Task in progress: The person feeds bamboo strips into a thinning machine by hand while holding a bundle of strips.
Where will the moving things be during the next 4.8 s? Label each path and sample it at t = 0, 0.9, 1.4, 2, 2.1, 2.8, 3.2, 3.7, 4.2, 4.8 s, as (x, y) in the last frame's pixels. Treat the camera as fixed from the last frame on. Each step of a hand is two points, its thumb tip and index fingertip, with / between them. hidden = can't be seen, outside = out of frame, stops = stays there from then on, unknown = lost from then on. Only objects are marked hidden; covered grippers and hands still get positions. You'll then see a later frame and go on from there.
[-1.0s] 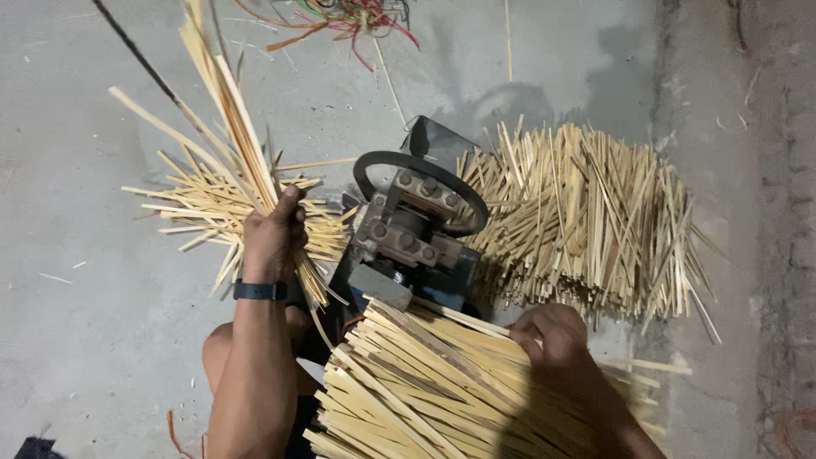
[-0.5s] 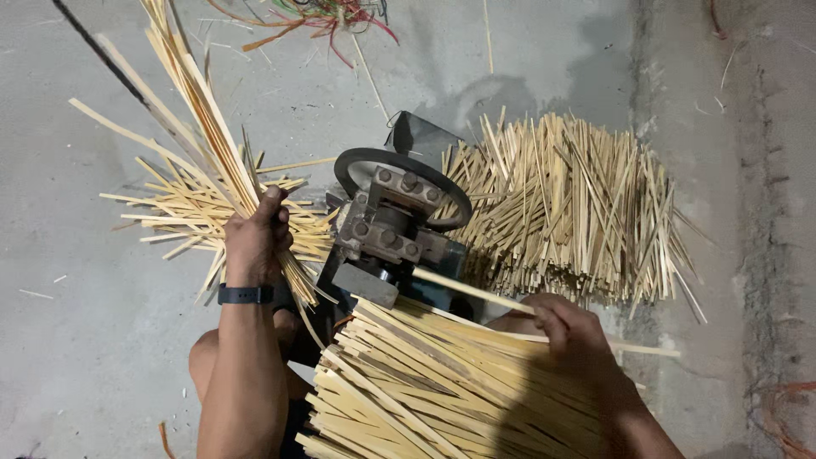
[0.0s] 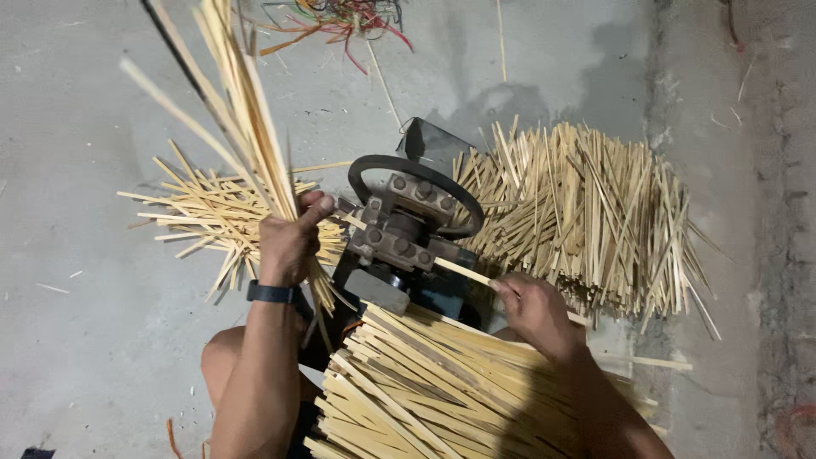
bundle of long bamboo strips: (263, 150) (586, 283) (245, 156) (245, 147) (192, 150) (173, 182) (262, 165) (184, 179) (227, 155) (200, 142)
single bamboo strip: hidden hidden (526, 295) (278, 204) (245, 173) hidden hidden hidden hidden hidden
single bamboo strip: hidden hidden hidden hidden hidden (544, 303) (333, 207) hidden hidden hidden
single bamboo strip: hidden hidden hidden hidden hidden hidden hidden (539, 339) (547, 308) (270, 163)
left hand: (328, 203)/(323, 209) (456, 319)/(434, 308) (304, 191)/(306, 212) (307, 194)/(286, 192) (259, 197)/(237, 176) (241, 193)/(237, 181) (313, 189)/(320, 198) (234, 180)/(253, 193) (275, 181)/(289, 203) (279, 164)/(280, 162)
right hand: (498, 287)/(495, 286) (501, 306)/(506, 286) (507, 285)/(501, 284) (494, 348)/(494, 341) (498, 347)/(497, 344) (506, 293)/(504, 281) (499, 318)/(497, 313) (519, 341)/(521, 338) (535, 298)/(533, 298) (493, 307)/(495, 301)

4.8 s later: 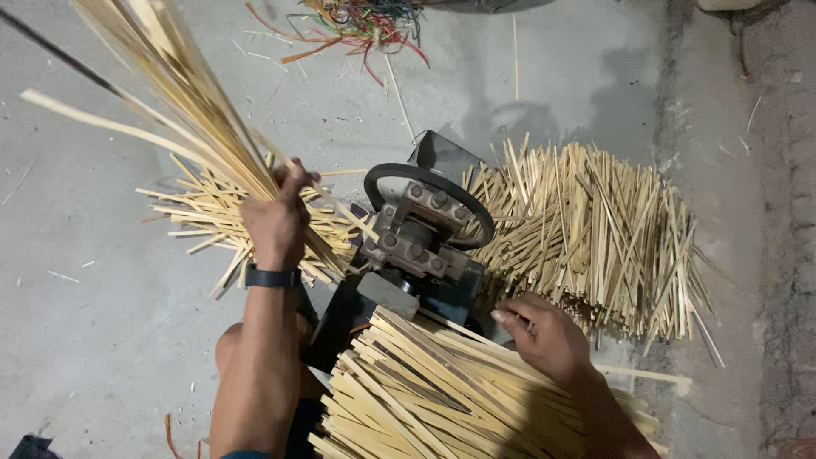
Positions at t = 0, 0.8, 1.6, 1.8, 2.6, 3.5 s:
bundle of long bamboo strips: (227, 143) (247, 134) (262, 153) (224, 149) (207, 168) (363, 245)
single bamboo strip: hidden (581, 326) (299, 165) (279, 139) (257, 151) (407, 325)
left hand: (299, 167)/(300, 165) (304, 169)/(318, 189) (320, 175)/(324, 174) (286, 151)/(298, 154) (253, 165)/(276, 172) (323, 376)/(337, 364)
right hand: (500, 318)/(501, 313) (558, 320)/(558, 319) (494, 342)/(496, 331) (487, 342)/(487, 324) (500, 364)/(504, 361) (545, 286)/(554, 296)

